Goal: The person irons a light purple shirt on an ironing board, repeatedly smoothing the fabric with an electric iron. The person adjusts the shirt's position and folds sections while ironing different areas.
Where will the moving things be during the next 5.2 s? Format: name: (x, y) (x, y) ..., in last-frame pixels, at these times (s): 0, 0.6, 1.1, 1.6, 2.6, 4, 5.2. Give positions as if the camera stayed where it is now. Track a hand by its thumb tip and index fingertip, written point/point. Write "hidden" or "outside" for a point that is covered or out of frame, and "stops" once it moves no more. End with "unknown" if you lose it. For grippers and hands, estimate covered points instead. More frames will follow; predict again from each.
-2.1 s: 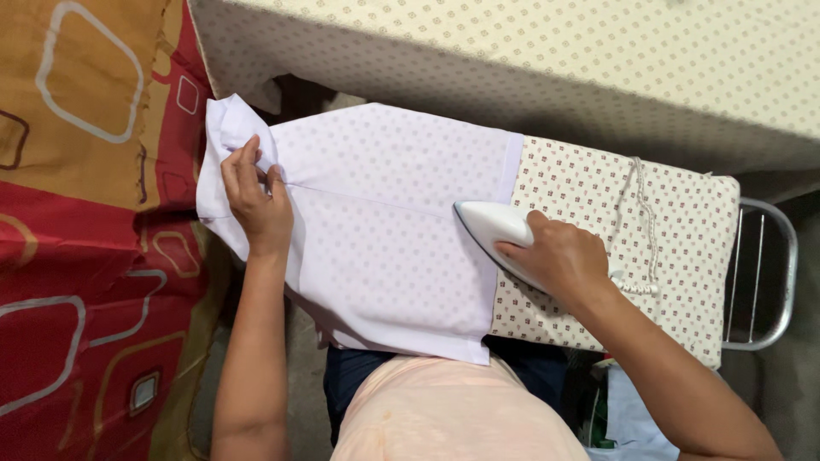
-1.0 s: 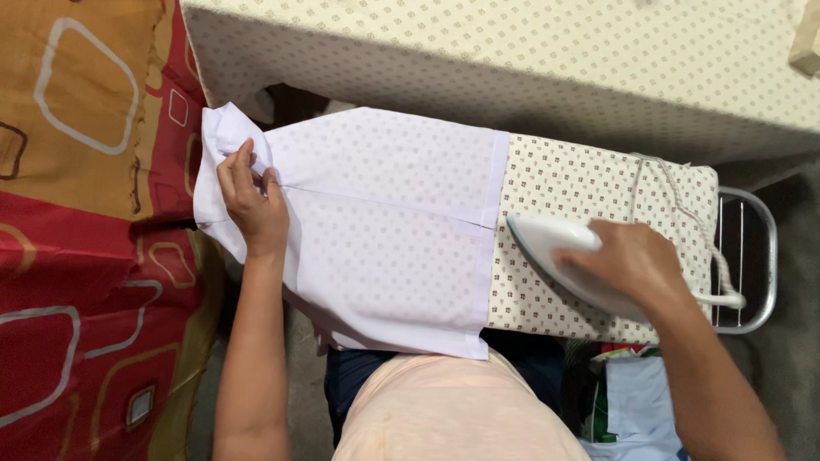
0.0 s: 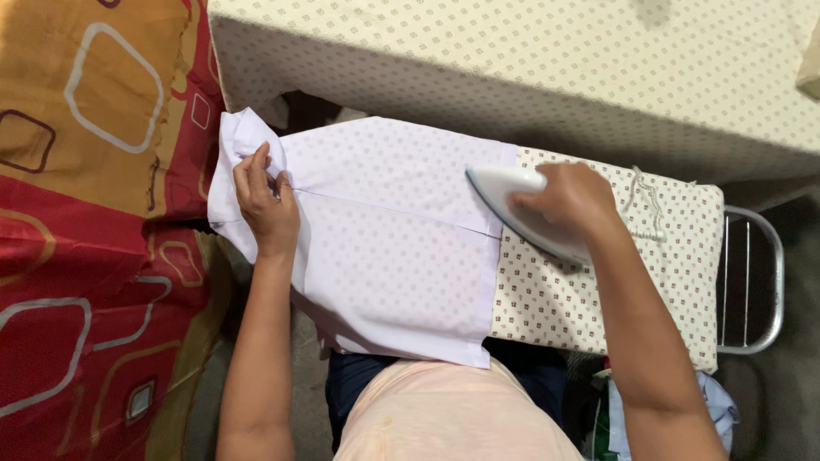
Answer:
white electric iron: (538, 213) (535, 246) (412, 212) (384, 211) (496, 275) (486, 294) outside
right hand: (510, 203)/(538, 173) (506, 247)/(536, 231) (389, 219)/(414, 198) (360, 218)/(379, 193) (469, 285)/(495, 266) (475, 330)/(490, 303) outside

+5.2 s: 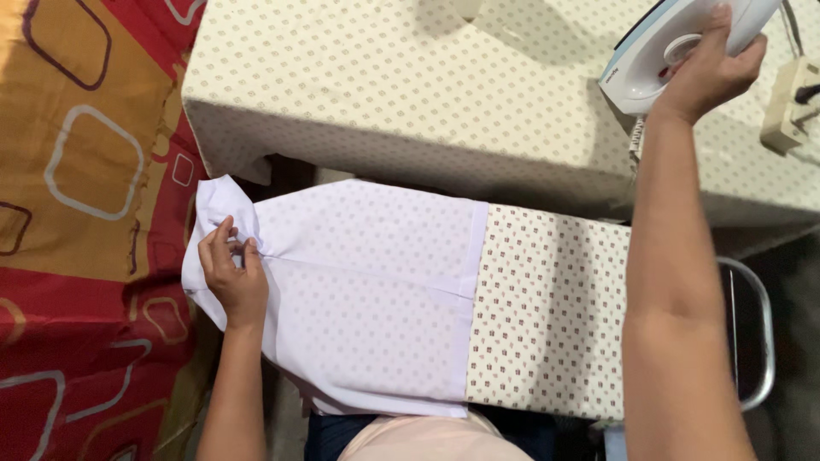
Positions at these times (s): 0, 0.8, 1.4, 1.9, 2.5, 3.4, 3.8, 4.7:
light purple shirt: (348, 295) (347, 298) (345, 297) (343, 302) (342, 300) (339, 295) (336, 303) (295, 317)
white electric iron: (685, 45) (605, 100) stops
left hand: (251, 242)/(233, 219) (250, 238)/(227, 215) (245, 231)/(229, 216) (238, 225)/(219, 209) (223, 221)/(203, 203) (200, 275)/(186, 268) (221, 384)/(209, 379) (147, 353)/(96, 339)
right hand: (729, 7)/(722, 34) (635, 119)/(692, 104) (448, 287)/(474, 282) (439, 297)/(450, 264) (438, 285)/(440, 278) (496, 309)/(503, 295) (492, 385)/(491, 373) (461, 422)/(456, 388)

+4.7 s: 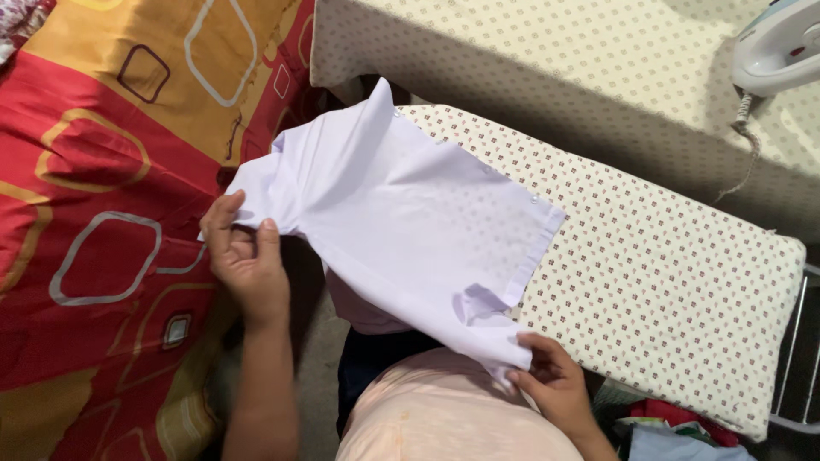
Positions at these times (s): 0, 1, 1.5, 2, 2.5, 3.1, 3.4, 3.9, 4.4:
light purple shirt: (391, 230) (410, 232) (420, 230) (414, 231) (437, 218) (438, 210) (431, 210) (429, 216) (428, 219)
left hand: (270, 221)/(239, 194) (461, 322)/(464, 295) (512, 327)/(515, 312) (517, 339)/(521, 329) (550, 311)/(563, 302) (379, 245)/(371, 215) (326, 266)/(321, 226) (310, 270)/(319, 256) (478, 272)/(475, 270)
right hand: (512, 374)/(513, 342) (488, 348)/(489, 326) (522, 380)/(515, 375) (541, 213)/(552, 207) (603, 164)/(612, 170) (572, 244)/(601, 226) (533, 303)/(527, 292) (537, 326)/(536, 321) (584, 192)/(601, 200)

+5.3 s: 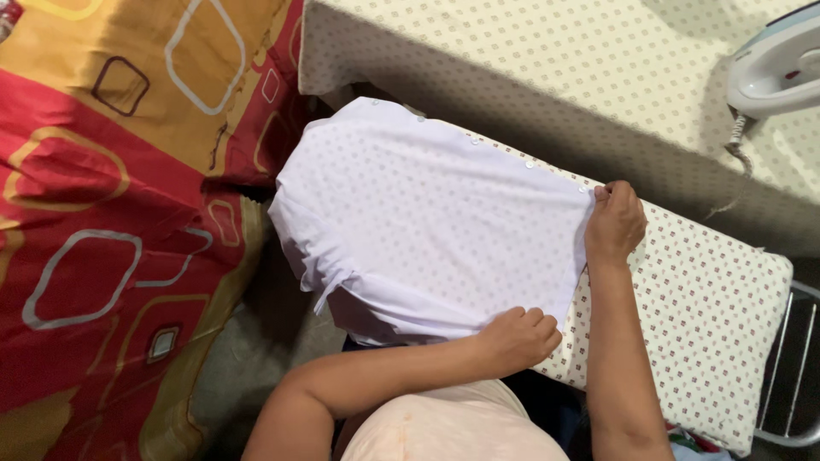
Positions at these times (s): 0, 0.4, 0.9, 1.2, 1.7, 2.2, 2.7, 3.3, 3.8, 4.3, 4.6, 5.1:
light purple shirt: (423, 230) (428, 231) (428, 231) (428, 231) (428, 231) (428, 231) (428, 231) (409, 221) (412, 226) (409, 218) (414, 232) (414, 232)
white electric iron: (782, 64) (782, 64) (782, 64) (782, 64) (814, 67) (716, 131) (560, 290) (407, 247) (344, 203) (399, 249) (449, 270) (544, 293)
left hand: (535, 344)/(536, 341) (507, 286)/(509, 276) (465, 189)/(457, 146) (495, 238)/(497, 190) (545, 317)/(550, 301) (384, 203)/(384, 176) (343, 204)/(334, 175) (297, 213)/(300, 191) (266, 174)/(276, 164) (290, 176)/(281, 165) (353, 194)/(328, 164) (379, 189)/(355, 151)
right hand: (597, 187)/(606, 194) (641, 187)/(649, 182) (506, 236)/(537, 200) (609, 219)/(658, 198) (802, 75)/outside (714, 122)/(739, 124) (532, 319)/(551, 296) (388, 267)/(419, 248) (318, 213)/(346, 192) (394, 273)/(420, 250) (444, 301)/(470, 279) (525, 311)/(563, 298)

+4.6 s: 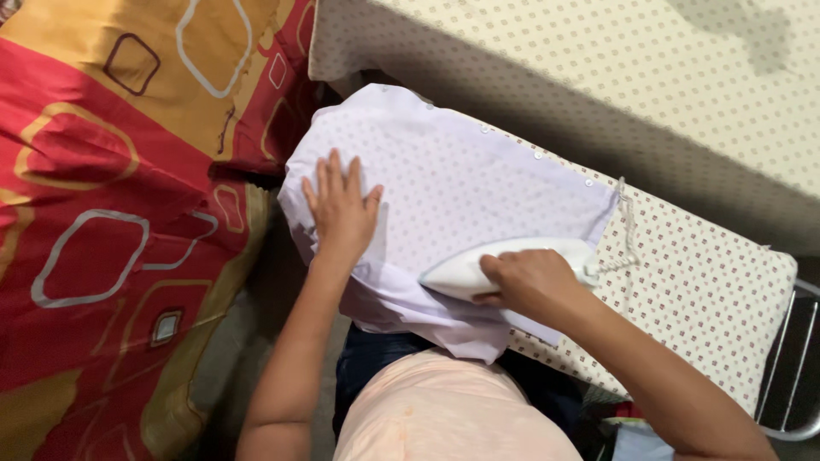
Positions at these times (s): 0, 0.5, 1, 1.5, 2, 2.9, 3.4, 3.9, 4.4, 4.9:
white electric iron: (509, 273) (594, 301) (497, 213) (487, 163) (503, 237) (547, 199) (560, 275) (603, 278) (606, 252) (611, 337)
left hand: (380, 189)/(355, 159) (406, 185)/(383, 146) (397, 179)/(379, 142) (396, 178)/(378, 143) (396, 177)/(379, 141) (397, 176)/(379, 142) (402, 181)/(381, 145) (492, 219)/(484, 176) stops
right hand: (474, 300)/(500, 279) (554, 312)/(591, 300) (455, 213)/(490, 200) (452, 144)/(488, 138) (467, 246)/(497, 229) (515, 175)/(555, 175) (515, 282)/(542, 271) (558, 261)/(597, 266) (567, 231)/(601, 226) (558, 346)/(585, 332)

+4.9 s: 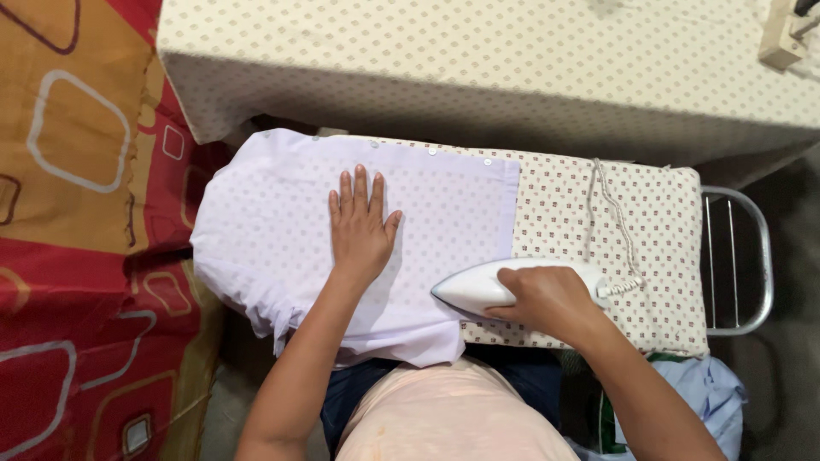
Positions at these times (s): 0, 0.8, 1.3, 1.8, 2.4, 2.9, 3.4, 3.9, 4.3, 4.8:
white electric iron: (519, 289) (546, 227) (486, 267) (422, 183) (444, 261) (488, 233) (506, 263) (550, 279) (730, 40) outside
left hand: (399, 213)/(379, 175) (399, 214)/(378, 177) (365, 202)/(339, 166) (338, 195)/(310, 163) (334, 193)/(310, 161) (336, 192)/(309, 162) (338, 193)/(310, 161) (410, 213)/(390, 174) (418, 217)/(397, 176) (252, 198)/(215, 168)
right hand: (488, 311)/(511, 288) (514, 208)/(551, 204) (449, 283)/(477, 262) (387, 177)/(420, 158) (414, 286)/(439, 261) (456, 224)/(492, 216) (476, 275)/(496, 260) (520, 279)/(548, 254) (766, 4)/(777, 20) outside

